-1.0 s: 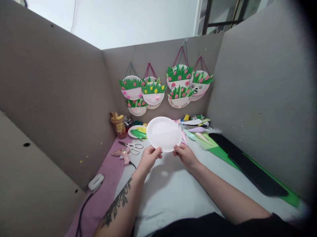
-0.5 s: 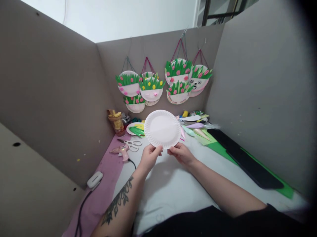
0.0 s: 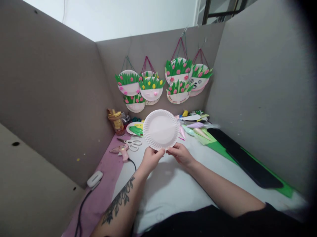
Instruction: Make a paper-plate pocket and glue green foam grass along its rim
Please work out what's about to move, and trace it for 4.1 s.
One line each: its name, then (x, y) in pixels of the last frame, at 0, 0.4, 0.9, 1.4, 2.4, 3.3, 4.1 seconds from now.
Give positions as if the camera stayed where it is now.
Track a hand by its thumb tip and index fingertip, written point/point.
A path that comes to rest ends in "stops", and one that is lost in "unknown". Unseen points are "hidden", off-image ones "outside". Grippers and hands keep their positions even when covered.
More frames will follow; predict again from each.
white paper plate: (161, 130) (161, 130) (159, 131) (162, 132) (164, 135) (162, 138) (164, 158)
left hand: (165, 150)/(167, 150) (166, 149)/(167, 149) (165, 150)/(165, 151) (166, 152)/(166, 150) (150, 140)/(149, 142) (144, 138)/(145, 140) (147, 153)/(149, 147)
right hand: (168, 149)/(166, 150) (167, 148)/(166, 149) (172, 142)/(174, 147) (174, 140)/(180, 145) (178, 137)/(183, 141) (178, 136)/(181, 143) (172, 148)/(178, 152)

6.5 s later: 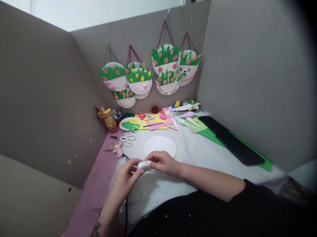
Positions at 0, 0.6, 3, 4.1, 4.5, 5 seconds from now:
white earbud case with strap: (145, 165) (134, 170) (145, 162) (142, 164) (87, 170) (89, 173)
left hand: (142, 169)/(142, 165) (132, 179)/(128, 168) (133, 170)/(134, 171) (138, 167)/(138, 160) (86, 173)/(89, 166) (98, 176)/(103, 173)
right hand: (148, 167)/(145, 164) (150, 166)/(145, 164) (149, 167)/(155, 166) (147, 173)/(147, 169) (149, 191)/(140, 187) (152, 177)/(146, 177)

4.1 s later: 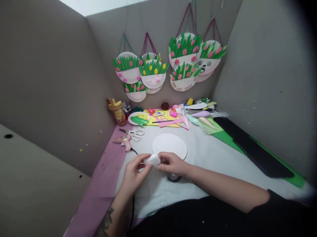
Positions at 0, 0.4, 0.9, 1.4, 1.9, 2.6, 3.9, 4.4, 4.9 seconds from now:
white paper plate: (169, 147) (169, 147) (169, 147) (171, 148) (168, 131) (167, 130) (160, 127) stops
white earbud case with strap: (153, 161) (98, 159) (100, 162) (101, 165) stops
left hand: (149, 163)/(148, 156) (96, 162)/(99, 155) (108, 166)/(112, 164) (156, 156)/(156, 141) (152, 135)/(152, 137) (150, 134)/(149, 135) (141, 130)/(141, 129) (147, 133)/(147, 133) (148, 133)/(147, 132)
right hand: (157, 170)/(157, 165) (159, 189)/(149, 183) (162, 175)/(156, 174) (181, 143)/(180, 132) (183, 128)/(184, 127) (183, 128)/(184, 130) unknown

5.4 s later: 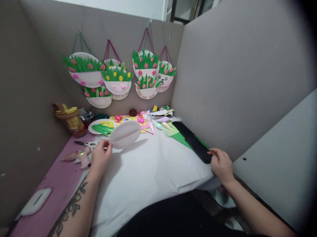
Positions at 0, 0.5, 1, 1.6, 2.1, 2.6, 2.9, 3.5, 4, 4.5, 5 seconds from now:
white paper plate: (125, 134) (125, 134) (126, 136) (131, 140) (134, 137) (133, 133) (131, 131) (131, 143) (138, 133) (144, 154) (132, 133)
left hand: (111, 144)/(110, 143) (112, 144)/(110, 144) (112, 143)/(109, 143) (113, 145)/(114, 145) (119, 148)/(117, 149) (122, 147)/(119, 150) (122, 148)/(119, 151) (123, 150)/(123, 153) (131, 153)/(132, 153) (129, 155)/(132, 155) (123, 150)/(122, 151)
right hand: (214, 155)/(209, 150) (213, 158)/(208, 154) (156, 144)/(155, 135) (145, 139)/(148, 141) (148, 137)/(151, 140) (146, 139)/(150, 143) (143, 143)/(146, 146) (143, 149)/(144, 150) (139, 151)/(139, 152) (140, 151)/(139, 154) (148, 139)/(147, 144)

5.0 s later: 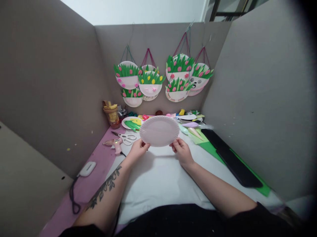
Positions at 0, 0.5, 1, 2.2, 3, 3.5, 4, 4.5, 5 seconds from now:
white paper plate: (159, 131) (157, 138) (160, 144) (158, 154) (153, 158) stops
bunch of green foam grass strips: (132, 125) (132, 125) (132, 125) (132, 125) (128, 124) (128, 125) (129, 116) (127, 124) (133, 114)
left hand: (149, 145)/(148, 146) (141, 137)/(140, 137) (146, 145)/(143, 150) (143, 151)/(140, 154) (142, 153)/(140, 153) stops
right hand: (174, 140)/(172, 144) (171, 142)/(174, 146) (174, 140)/(175, 143) (171, 146)/(170, 144) (129, 128)/(133, 124) (131, 126)/(133, 125) (133, 123)/(133, 121) (128, 129)/(129, 127) (130, 114)/(131, 115)

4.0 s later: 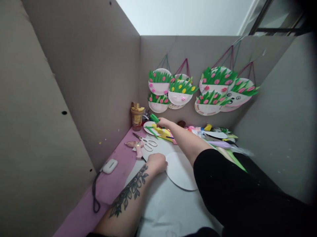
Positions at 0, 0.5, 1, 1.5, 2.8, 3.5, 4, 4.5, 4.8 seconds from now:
white paper plate: (183, 171) (178, 172) (181, 171) (190, 177) (190, 177) (190, 177) (190, 177) (202, 197) (204, 203)
bunch of green foam grass strips: (155, 119) (149, 127) (157, 118) (183, 122) (216, 135) (175, 146) (177, 150) stops
left hand: (166, 163)/(162, 162) (167, 163)/(164, 162) (167, 163)/(163, 162) (169, 148)/(167, 150) (184, 171)/(183, 159) (171, 161)/(171, 161) (170, 162)/(169, 161) (185, 178)/(182, 170) (183, 178)/(183, 173)
right hand: (156, 127)/(156, 125) (149, 133)/(150, 130) (154, 117)/(155, 119) (179, 117)/(178, 118) (206, 135)/(205, 136) (176, 151)/(176, 146) (185, 150)/(184, 150) (187, 147)/(186, 148) (187, 146)/(185, 147)

